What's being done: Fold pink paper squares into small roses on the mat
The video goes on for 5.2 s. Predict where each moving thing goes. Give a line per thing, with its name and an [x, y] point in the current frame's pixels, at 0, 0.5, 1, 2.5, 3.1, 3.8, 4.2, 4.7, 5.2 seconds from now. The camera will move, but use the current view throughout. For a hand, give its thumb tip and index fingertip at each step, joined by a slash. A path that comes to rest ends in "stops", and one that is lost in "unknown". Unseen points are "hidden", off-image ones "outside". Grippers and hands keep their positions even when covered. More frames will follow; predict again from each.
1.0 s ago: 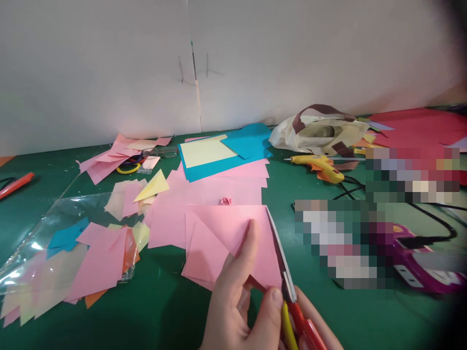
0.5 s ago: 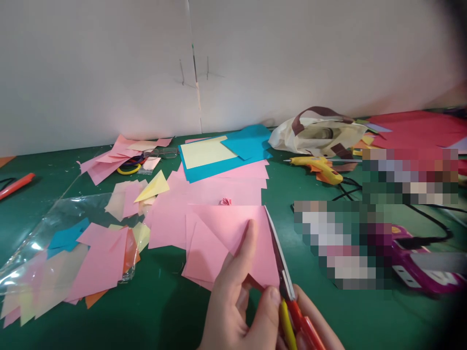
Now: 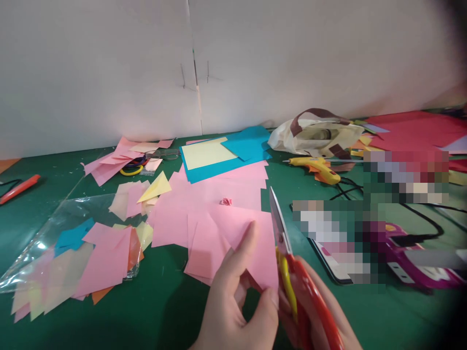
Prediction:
scissors with red and yellow handles: [287, 258] [263, 180] [257, 183] stops
pink paper square: [244, 238] [211, 213] [211, 207] [203, 213] [206, 214] [209, 221] [212, 223] [214, 224] [215, 227]
left hand: [282, 288]/[254, 229] [220, 235]/[215, 228] [214, 222]/[196, 195] [201, 218]/[221, 212] [211, 220]/[209, 224] [218, 228]/[215, 226] [217, 227]/[215, 218] [214, 223]/[212, 219] [214, 223]/[212, 223]
right hand: [293, 283]/[275, 279] [259, 185]/[270, 191] [236, 204]/[225, 197] [220, 218]/[230, 235] [219, 215]/[222, 211] [220, 213]/[226, 228] [221, 211]/[222, 222] [221, 211]/[220, 218] [221, 212]/[218, 218]

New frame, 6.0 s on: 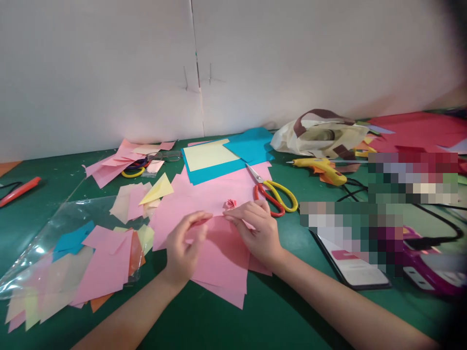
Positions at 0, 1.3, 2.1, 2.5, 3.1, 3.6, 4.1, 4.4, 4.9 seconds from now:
pink paper square: [216, 224] [218, 227] [218, 212] [218, 210] [221, 209] [219, 211] [215, 219] [216, 221] [208, 223]
left hand: [204, 223]/[208, 213] [214, 230]/[218, 241] [214, 225]/[213, 238] [211, 222]/[211, 236] [215, 224]/[213, 236] [213, 224]/[218, 224] [199, 217]/[217, 222] [202, 217]/[213, 210] unknown
right hand: [230, 214]/[223, 219] [236, 215]/[224, 220] [228, 212]/[233, 222] [238, 203]/[241, 213] [218, 224]/[222, 225] [273, 179]/[265, 190] [227, 213]/[228, 205] [228, 212]/[229, 188] [227, 225]/[213, 227]

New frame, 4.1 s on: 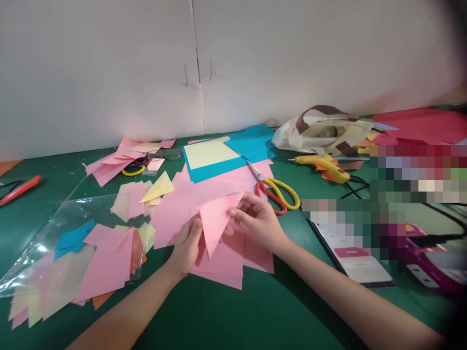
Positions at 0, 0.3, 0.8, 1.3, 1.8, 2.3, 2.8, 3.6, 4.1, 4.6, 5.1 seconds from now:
pink paper square: [217, 217] [217, 219] [210, 221] [206, 213] [212, 206] [213, 208] [215, 208] [217, 210] [218, 211] [217, 219] [218, 218]
left hand: [201, 214]/[219, 220] [203, 215]/[215, 208] unknown
right hand: [229, 210]/[230, 202] [230, 210]/[230, 186] [228, 223]/[215, 225] [226, 220]/[217, 222] [234, 215]/[222, 216] [230, 218]/[221, 219] [227, 215]/[234, 203] [224, 219]/[229, 204] [224, 219]/[234, 195] [224, 226]/[228, 200] [226, 226]/[231, 204]

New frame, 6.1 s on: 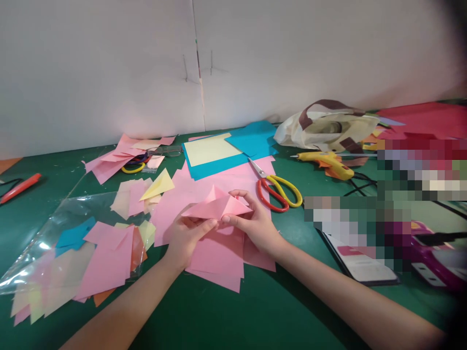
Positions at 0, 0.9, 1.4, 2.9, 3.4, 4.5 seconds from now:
pink paper square: [217, 206] [219, 212] [219, 216] [213, 214] stops
left hand: [218, 218]/[211, 207] [215, 224]/[215, 219] [214, 222]/[218, 223] [222, 220]/[221, 217] [219, 219]/[220, 224] [218, 216]/[210, 235]
right hand: [223, 217]/[230, 197] [226, 223]/[229, 202] [227, 220]/[223, 219] [225, 218]/[220, 206] [227, 213]/[227, 209] [228, 217]/[226, 211]

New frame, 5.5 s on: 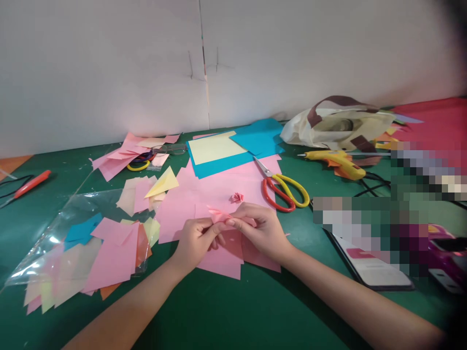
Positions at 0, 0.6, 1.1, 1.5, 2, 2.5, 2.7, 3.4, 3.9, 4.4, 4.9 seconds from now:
pink paper square: [225, 218] [227, 223] [234, 230] [232, 225] [217, 225] [221, 228] [220, 227] [216, 218] [219, 228] [213, 216] [211, 213]
left hand: [227, 222]/[223, 244] [230, 228]/[219, 250] [227, 224]/[217, 251] [228, 224]/[222, 233] [207, 212]/[208, 218] [222, 220]/[221, 227] [218, 217]/[217, 226] [223, 217]/[223, 225] [230, 230]/[221, 246] [216, 211]/[220, 228] [216, 210]/[220, 218]
right hand: [227, 220]/[226, 226] [223, 222]/[224, 227] [227, 216]/[231, 223] [234, 208]/[243, 219] [226, 220]/[229, 229] [225, 222]/[228, 232] [225, 222]/[223, 231] [226, 218]/[221, 223] [228, 221]/[225, 227] [231, 217]/[220, 213] [235, 220]/[211, 216]

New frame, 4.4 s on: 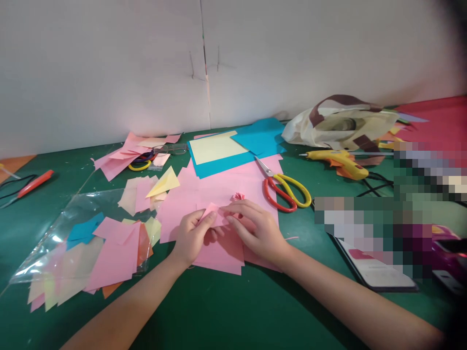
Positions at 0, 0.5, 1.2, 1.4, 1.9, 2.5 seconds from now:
left hand: [217, 210]/[221, 228] [217, 210]/[221, 218] [228, 218]/[231, 219] [228, 221]/[230, 219] [229, 225]/[230, 224] [228, 225]/[228, 226]
right hand: [232, 217]/[221, 213] [236, 220]/[212, 216] [232, 213]/[227, 216] [230, 213]/[230, 217] [230, 213]/[232, 219] [230, 214]/[225, 214]

